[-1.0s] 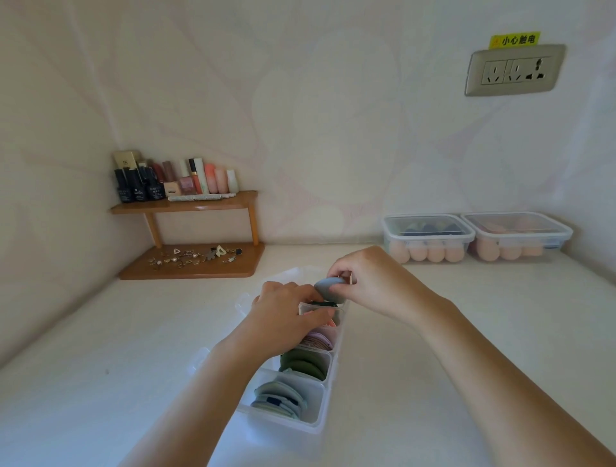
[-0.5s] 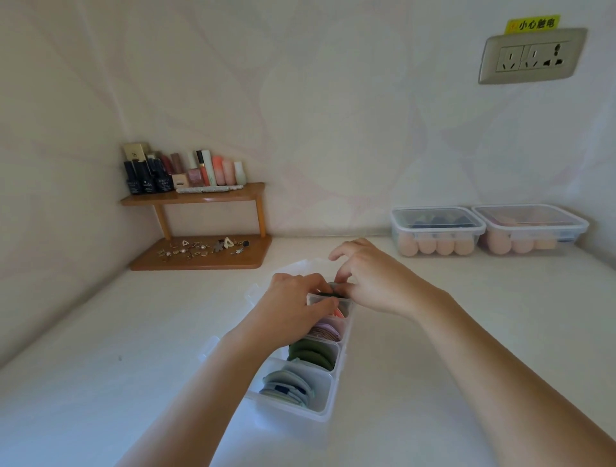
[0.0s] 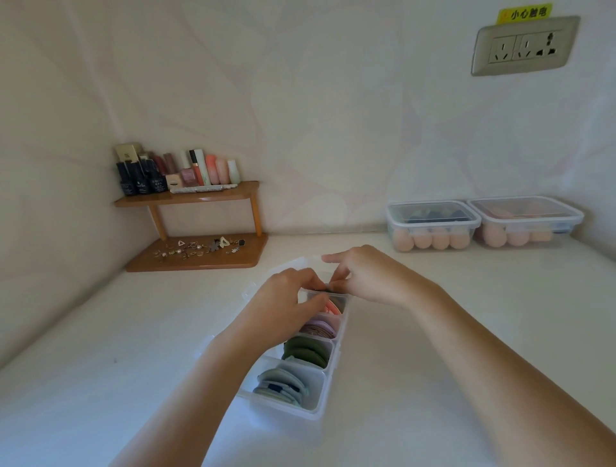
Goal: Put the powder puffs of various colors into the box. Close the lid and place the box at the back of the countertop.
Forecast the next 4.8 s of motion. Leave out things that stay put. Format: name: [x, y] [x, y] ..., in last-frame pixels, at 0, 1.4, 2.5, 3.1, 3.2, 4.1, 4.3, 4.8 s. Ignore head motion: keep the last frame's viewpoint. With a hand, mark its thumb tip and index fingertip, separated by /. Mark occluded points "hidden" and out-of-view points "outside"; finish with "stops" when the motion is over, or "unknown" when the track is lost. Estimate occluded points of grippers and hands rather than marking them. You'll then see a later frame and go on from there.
clear plastic box with yellow handle: [299, 350] [305, 350] [301, 335] [289, 339] [289, 338] [294, 330] [297, 326] [311, 296]
left hand: [327, 290]/[330, 286] [259, 287]/[249, 320] [308, 375]/[294, 273] [259, 381]/[270, 280] [261, 380]/[269, 278] [272, 350]/[265, 283] [280, 344]/[269, 285] [275, 308]/[279, 269]
right hand: [327, 284]/[326, 291] [354, 321]/[388, 270] [357, 362]/[365, 281] [356, 337]/[353, 298] [355, 337]/[353, 297] [355, 325]/[360, 296] [357, 323]/[363, 293] [451, 307]/[464, 326]

